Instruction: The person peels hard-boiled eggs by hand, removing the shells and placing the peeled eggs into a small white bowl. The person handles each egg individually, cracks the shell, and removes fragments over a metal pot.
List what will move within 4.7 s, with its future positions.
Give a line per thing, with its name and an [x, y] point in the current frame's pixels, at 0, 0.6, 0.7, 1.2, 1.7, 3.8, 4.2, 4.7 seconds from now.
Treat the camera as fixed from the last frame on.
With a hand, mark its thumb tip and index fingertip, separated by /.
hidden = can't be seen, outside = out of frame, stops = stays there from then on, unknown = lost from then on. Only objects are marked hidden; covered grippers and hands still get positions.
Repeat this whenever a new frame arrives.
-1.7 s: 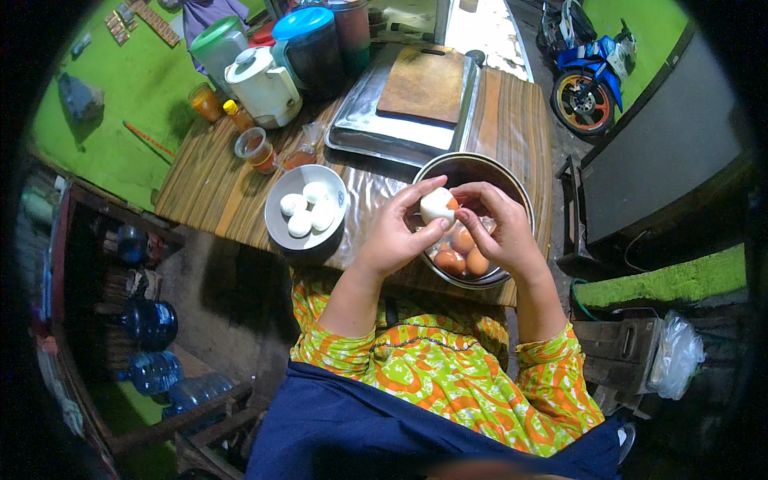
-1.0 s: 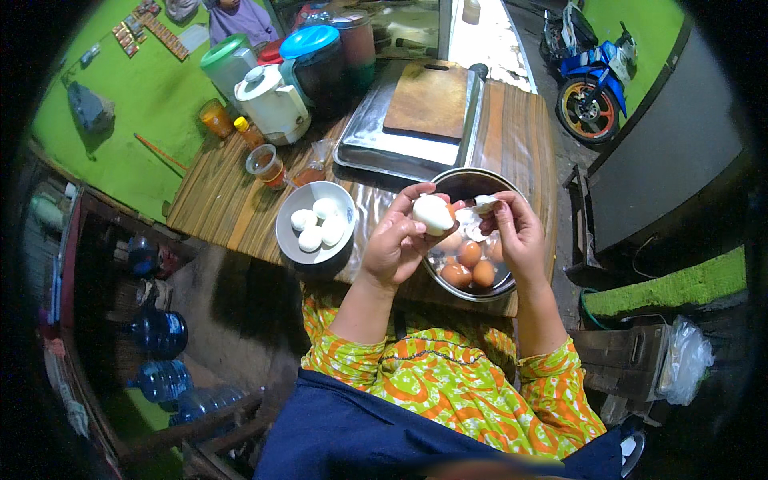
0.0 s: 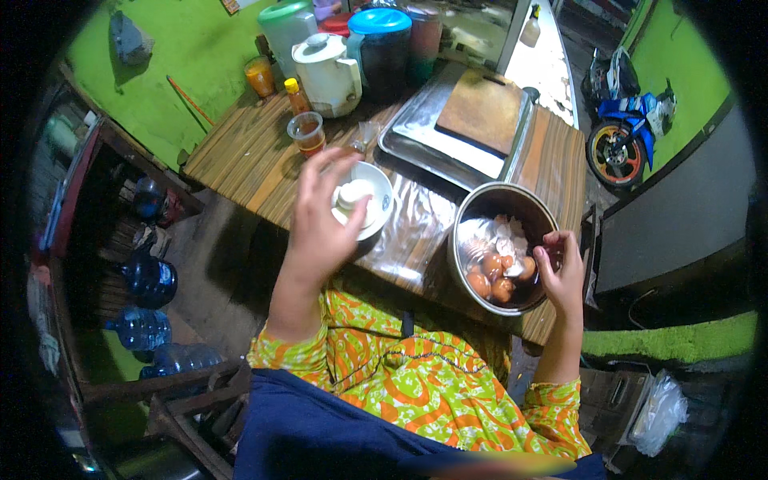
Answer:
hard-boiled egg: hidden hidden hidden hidden hidden [580, 258] [599, 254] [564, 255]
left hand: [365, 205]/[358, 165] [624, 445]/[645, 435] [613, 432]/[641, 425] [440, 306]/[462, 274] [444, 253]/[452, 232] [436, 230]/[442, 212] [443, 234]/[449, 215] [442, 231]/[449, 213]
right hand: [539, 248]/[550, 237] [536, 245]/[541, 227] [544, 247]/[549, 232] [520, 271]/[518, 264] [488, 272]/[482, 250] [577, 256]/[584, 246] [590, 254]/[607, 241] [561, 258]/[580, 242]

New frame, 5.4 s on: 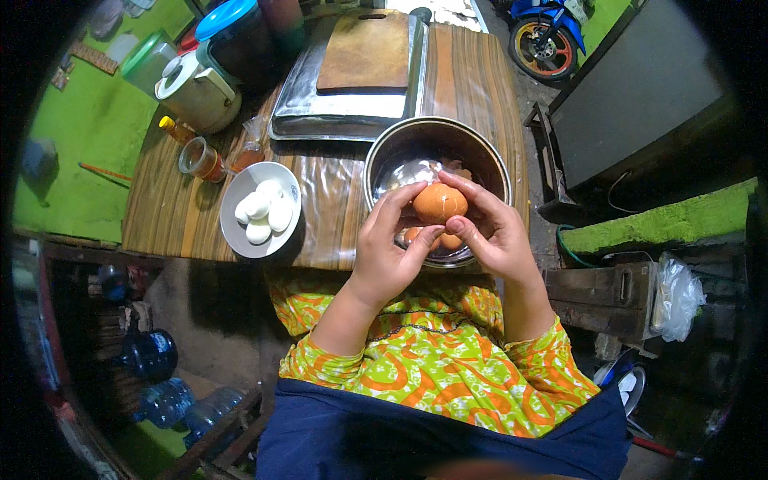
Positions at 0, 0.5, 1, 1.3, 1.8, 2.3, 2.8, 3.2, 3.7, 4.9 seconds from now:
hard-boiled egg: [439, 203] [435, 206] [431, 202] [433, 202] [429, 199] [427, 202] [431, 205] [414, 193] [414, 199] [412, 202]
left hand: [436, 227]/[421, 182] [433, 225]/[422, 189] [430, 221]/[417, 188] [431, 221]/[416, 187] [428, 216]/[411, 182] [430, 220]/[421, 183] [433, 220]/[425, 183] [404, 195]/[403, 173] [396, 201]/[409, 178] [377, 190]/[409, 189]
right hand: [447, 222]/[444, 177] [445, 225]/[440, 183] [451, 210]/[451, 194] [456, 215]/[458, 205] [458, 221]/[462, 199] [447, 220]/[452, 202] [460, 227]/[458, 213] [459, 234]/[461, 223] [465, 218]/[468, 195] [460, 219]/[463, 194]

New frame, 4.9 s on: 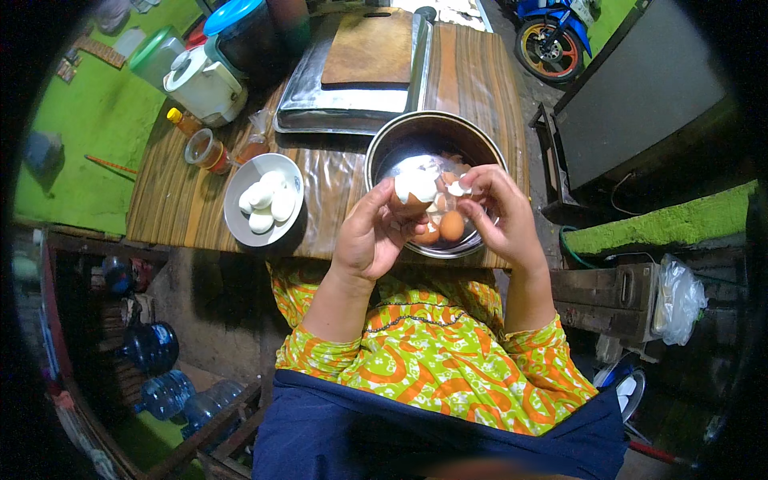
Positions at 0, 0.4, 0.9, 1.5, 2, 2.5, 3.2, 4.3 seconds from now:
hard-boiled egg: [413, 192] [425, 197] [409, 192] [421, 189] [430, 168] [457, 166] [428, 180] [429, 189]
left hand: [378, 179]/[410, 180] [417, 201]/[410, 183] [388, 191]/[393, 180] [412, 194]/[400, 181] [405, 174]/[418, 156] [447, 186]/[444, 154] [405, 193]/[420, 163] [429, 211]/[425, 171]
right hand: [460, 211]/[463, 186] [443, 223]/[445, 183] [423, 222]/[433, 197] [434, 219]/[445, 199] [470, 187]/[468, 168] [475, 182]/[466, 147] [443, 197]/[434, 158] [450, 198]/[439, 172]

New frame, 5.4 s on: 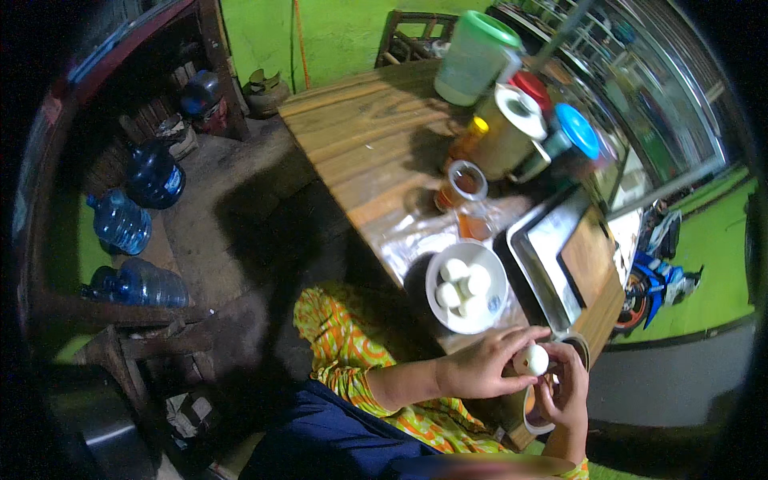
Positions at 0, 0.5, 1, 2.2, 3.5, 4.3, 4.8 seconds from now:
hard-boiled egg: [530, 360] [433, 177] [350, 196] [513, 307] [544, 386] [556, 377] [554, 381]
left hand: [533, 380]/[548, 326] [439, 192]/[431, 154] [355, 205]/[345, 181] [511, 325]/[532, 280] [541, 398]/[556, 380] [553, 388]/[566, 365] [556, 382]/[561, 370]
right hand: [539, 382]/[548, 349] [462, 199]/[450, 160] [363, 212]/[360, 180] [532, 321]/[534, 288] [550, 393]/[559, 380] [557, 389]/[559, 381] [549, 399]/[566, 383]

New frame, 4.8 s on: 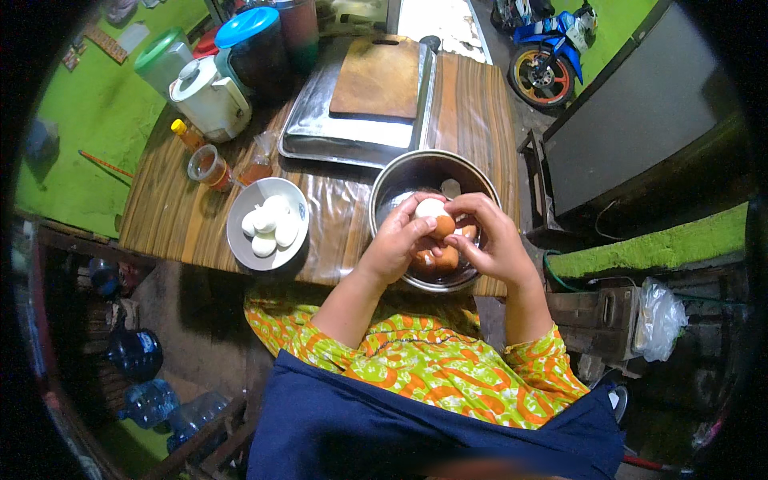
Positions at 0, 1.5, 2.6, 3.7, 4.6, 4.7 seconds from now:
hard-boiled egg: [434, 218] [424, 210] [428, 227] [420, 227] [345, 210] [325, 205]
left hand: [432, 219]/[441, 199] [419, 199]/[422, 188] [424, 212]/[425, 200] [436, 234]/[423, 191] [361, 221]/[348, 182] [341, 216]/[324, 179]
right hand: [448, 241]/[450, 209] [455, 237]/[451, 220] [452, 233]/[439, 204] [476, 214]/[462, 189] [472, 193]/[465, 169] [471, 190]/[466, 165]

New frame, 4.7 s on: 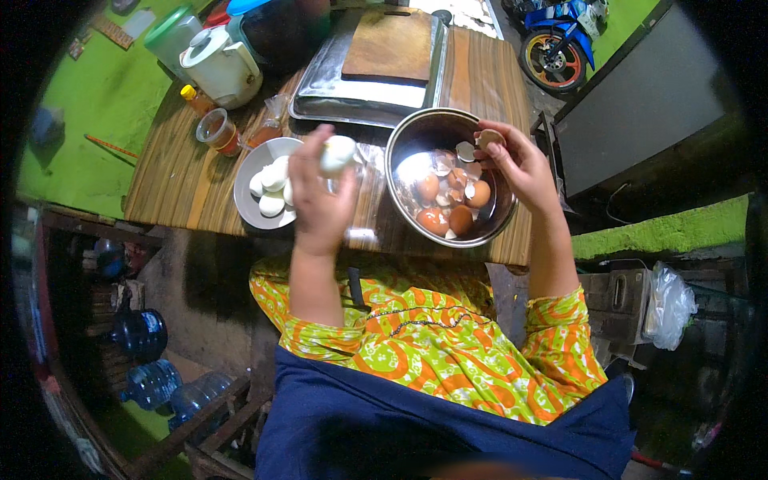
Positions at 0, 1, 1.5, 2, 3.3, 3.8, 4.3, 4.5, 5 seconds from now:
hard-boiled egg: [336, 154] [253, 201] stops
hard-boiled egg: [426, 187] [446, 132] [452, 166] [450, 178] [448, 177] [449, 178] [451, 181] [447, 181] [443, 173]
left hand: [352, 173]/[336, 132] [342, 168]/[333, 149] [452, 192]/[442, 145] [458, 200]/[451, 152] [451, 194]/[447, 153] [434, 180]/[438, 146] [445, 188]/[449, 154] [442, 182]/[448, 153] [431, 175]/[437, 146]
right hand: [486, 149]/[480, 126] [443, 149]/[441, 113] [459, 180]/[453, 145] [462, 183]/[461, 164] [473, 193]/[474, 176] [471, 196]/[474, 172] [462, 196]/[462, 169] [468, 195]/[464, 172] [476, 189]/[468, 157]

